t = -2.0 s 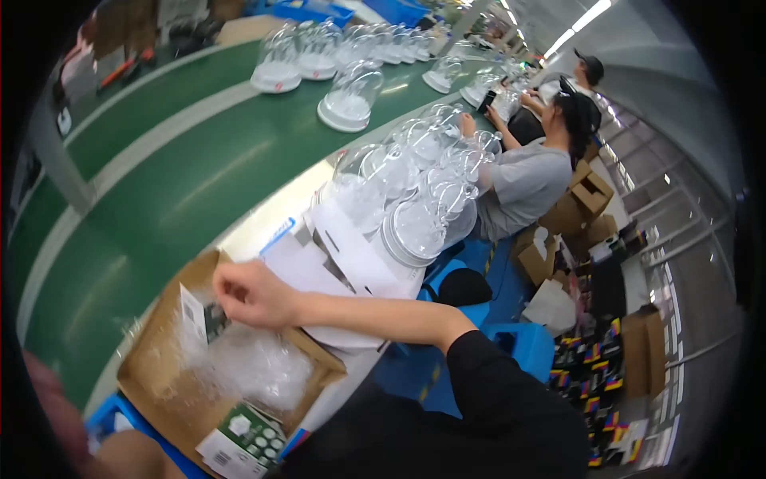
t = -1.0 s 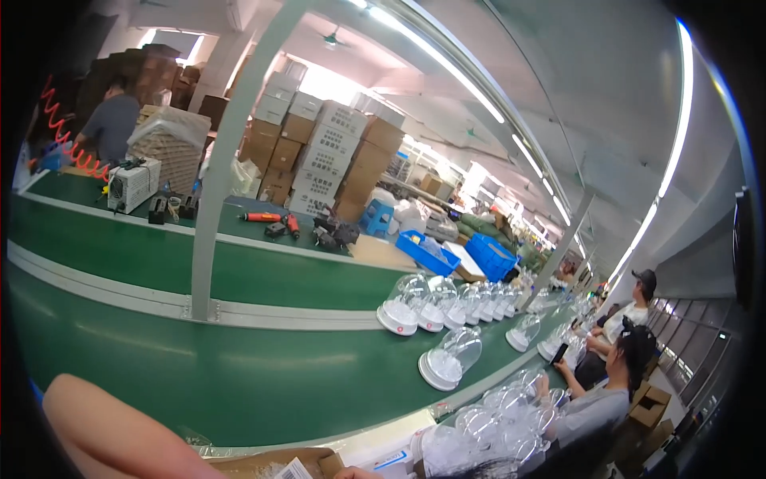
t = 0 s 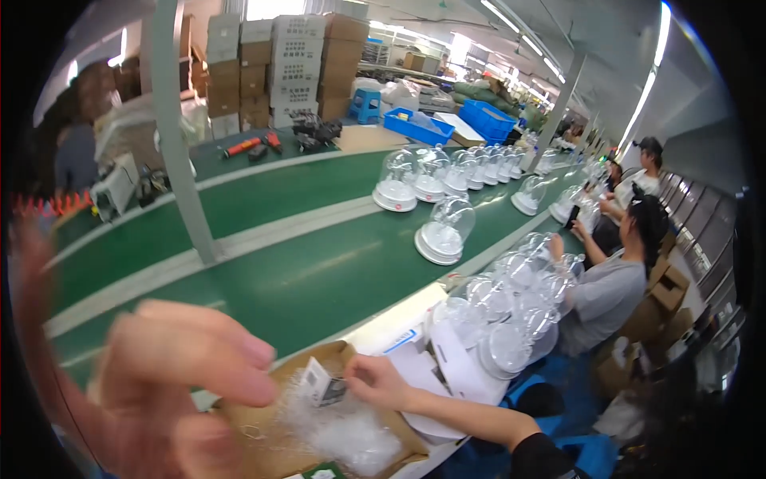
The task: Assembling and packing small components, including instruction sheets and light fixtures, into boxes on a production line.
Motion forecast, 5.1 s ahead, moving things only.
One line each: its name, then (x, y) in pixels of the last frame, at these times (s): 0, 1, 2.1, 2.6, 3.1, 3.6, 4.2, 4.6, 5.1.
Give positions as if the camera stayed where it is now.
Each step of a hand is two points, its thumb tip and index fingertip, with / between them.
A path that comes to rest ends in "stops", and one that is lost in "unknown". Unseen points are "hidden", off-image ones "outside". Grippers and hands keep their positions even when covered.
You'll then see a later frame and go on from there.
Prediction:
green and white barcode tag: (323, 384) (322, 385) (324, 392) (322, 367) (315, 382) (325, 369) (331, 370) (324, 370) hidden
left hand: (300, 409)/(277, 359) outside (328, 337)/(334, 347) (331, 338)/(332, 328) (297, 322)/(301, 310) (300, 349)/(305, 345) (324, 354)/(329, 344) (332, 348)/(332, 341) (323, 348)/(321, 331)
right hand: (349, 380)/(351, 379) (345, 382)/(348, 380) (342, 373)/(342, 373) (340, 327)/(338, 333) (329, 366)/(335, 366) (352, 353)/(353, 351) (351, 350)/(350, 349) (344, 351)/(351, 352) (368, 334)/(367, 325)

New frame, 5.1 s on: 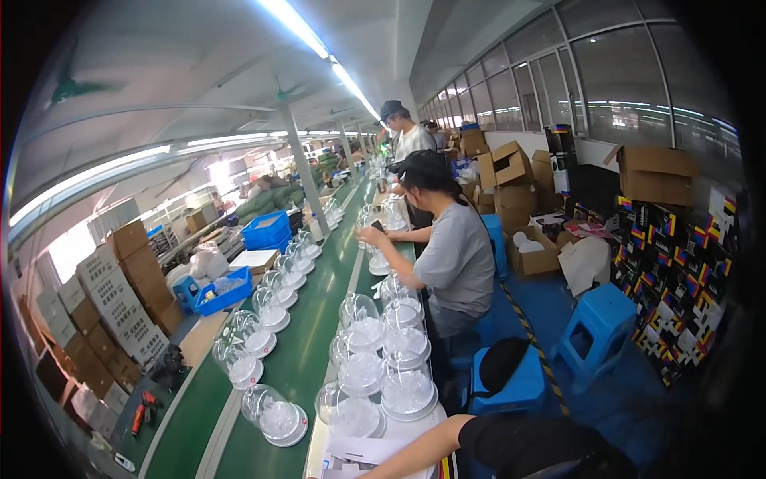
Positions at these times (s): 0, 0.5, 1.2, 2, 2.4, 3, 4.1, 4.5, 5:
clear dome lantern with white base: (275, 417) (275, 417) (275, 417) (275, 417) (275, 417) (275, 417) (251, 467) (254, 466) (258, 467)
green and white barcode tag: hidden hidden outside outside outside (257, 457) (249, 453) (253, 455) (236, 469)
left hand: outside outside outside outside outside (245, 444)/(242, 440) (238, 437)/(232, 428) (241, 436)/(237, 427) (232, 446)/(228, 442)
right hand: outside/(302, 477) (311, 462)/(307, 456) outside outside outside (250, 433)/(255, 428) (240, 432)/(249, 429) (240, 430)/(247, 429) (251, 444)/(255, 440)

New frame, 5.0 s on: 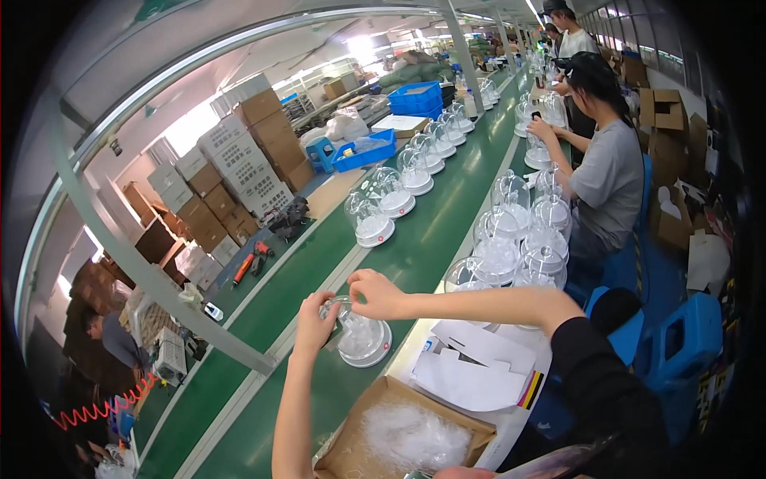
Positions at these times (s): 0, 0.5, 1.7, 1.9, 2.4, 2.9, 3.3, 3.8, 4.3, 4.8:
clear dome lantern with white base: (360, 334) (288, 303) (201, 389) stops
green and white barcode tag: (330, 331) (264, 308) hidden hidden hidden hidden hidden hidden hidden hidden
thin clear plastic loop fastener: hidden hidden hidden hidden hidden hidden hidden (381, 396) (367, 391) (349, 402)
left hand: (335, 306)/(332, 300) (255, 283)/(253, 281) (345, 377)/(346, 362) (395, 427)/(396, 415) (382, 421)/(379, 418) (386, 409)/(379, 406) (370, 405)/(365, 401) (383, 407)/(383, 403) (369, 406)/(369, 404) (353, 409)/(343, 399)
right hand: (356, 307)/(362, 304) (465, 378)/(464, 374) (480, 381)/(478, 378) (444, 416)/(438, 414) (384, 415)/(381, 408) (386, 405)/(385, 402) (378, 409)/(373, 404) (371, 387)/(369, 387) (371, 377)/(367, 376) (359, 397)/(358, 400)

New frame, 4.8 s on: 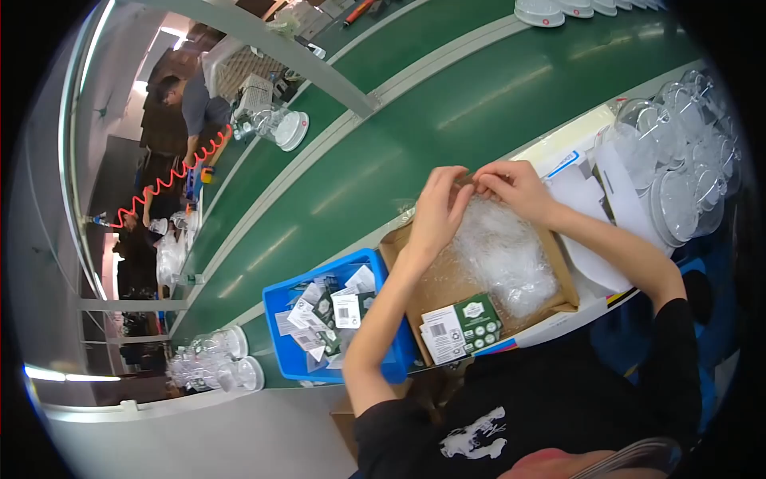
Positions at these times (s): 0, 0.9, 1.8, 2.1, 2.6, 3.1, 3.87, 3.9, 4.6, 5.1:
green and white barcode tag: hidden hidden (482, 161) (487, 161) (477, 172) (427, 147) (474, 160) (471, 163) (479, 183) (470, 166)
thin clear plastic loop fastener: (470, 178) hidden hidden hidden hidden hidden hidden hidden hidden (492, 155)
left hand: (472, 188)/(465, 172) (445, 248)/(442, 237) (465, 156)/(467, 152) (472, 152)/(469, 140) (457, 158)/(453, 145) (416, 141)/(413, 134) (456, 147)/(458, 140) (459, 148)/(462, 141) (479, 168)/(475, 153) (461, 156)/(463, 150)
right hand: (485, 178)/(480, 180) (476, 186)/(472, 192) (509, 156)/(494, 149) (507, 162)/(503, 178) (487, 167)/(494, 188) (470, 229)/(491, 228) (498, 195)/(493, 153) (498, 194)/(493, 150) (491, 187)/(484, 170) (504, 163)/(490, 158)

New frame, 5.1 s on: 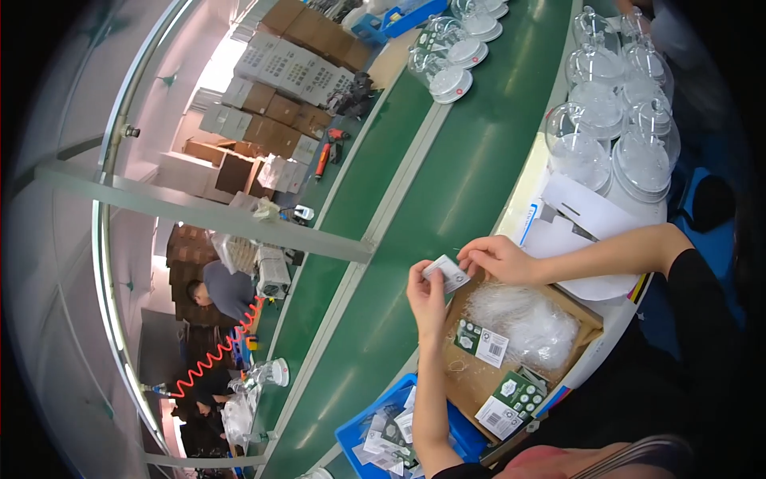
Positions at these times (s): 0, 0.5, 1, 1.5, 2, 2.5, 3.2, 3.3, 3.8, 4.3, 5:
green and white barcode tag: (446, 274) (456, 289) (448, 290) (450, 291) (453, 302) (452, 297) (453, 294) (452, 294) (453, 299) (458, 292) (464, 282)
thin clear plastic loop fastener: (458, 255) (459, 270) (454, 272) (455, 271) hidden hidden hidden hidden hidden hidden hidden
left hand: (436, 269)/(435, 264) (445, 274)/(449, 271) (436, 273)/(441, 269) (441, 275)/(446, 269) (444, 275)/(451, 273) (445, 272)/(449, 268) (449, 272)/(452, 270) (448, 272)/(452, 270) (453, 277)/(454, 273) (467, 276)/(465, 265) (473, 270)/(467, 262)
right hand: (470, 257)/(459, 258) (467, 271)/(468, 275) (467, 269)/(468, 273) (465, 269)/(466, 274) (457, 278)/(457, 282) (460, 282)/(459, 284) (459, 282)/(457, 284) (458, 284)/(457, 285) (464, 292)/(461, 288) (474, 290)/(475, 285) (479, 267)/(478, 267)

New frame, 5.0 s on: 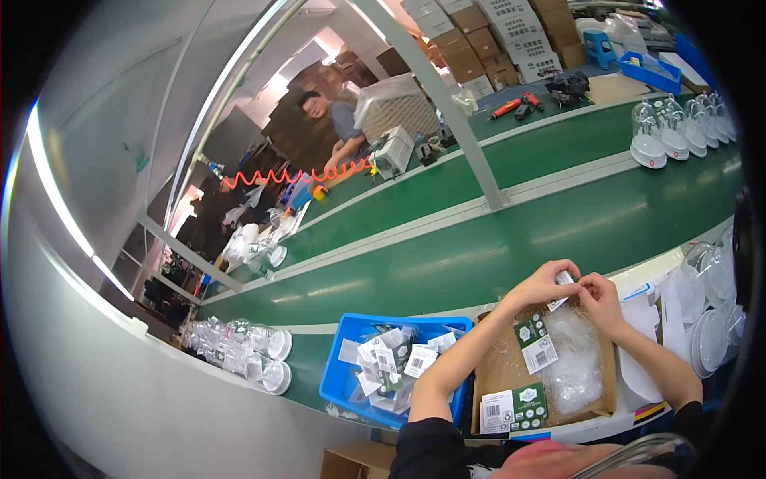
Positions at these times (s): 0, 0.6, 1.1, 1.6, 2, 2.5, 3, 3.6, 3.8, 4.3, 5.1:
green and white barcode tag: (561, 290) (571, 291) (573, 287) (578, 296) (581, 299) (571, 289) (577, 274) (561, 316) (573, 307) (572, 295) (580, 294)
thin clear plastic loop fastener: hidden hidden hidden hidden hidden (581, 272) (569, 252) hidden hidden hidden (586, 270)
left hand: (579, 287)/(576, 279) (583, 280)/(583, 277) (578, 275)/(574, 263) (581, 280)/(576, 273) (581, 283)/(578, 278) (570, 269)/(567, 269) (562, 260)/(560, 262) (577, 273)/(573, 280) (576, 267)/(574, 274) (573, 264)/(574, 266) (580, 270)/(583, 260)
right hand: (578, 290)/(577, 289) (584, 283)/(583, 285) (589, 280)/(586, 281) (591, 277)/(588, 278) (590, 279)/(588, 280) (593, 273)/(588, 274) (576, 305)/(572, 298) (575, 305)/(574, 299) (583, 285)/(579, 280) (585, 276)/(585, 271) (591, 278)/(588, 274)

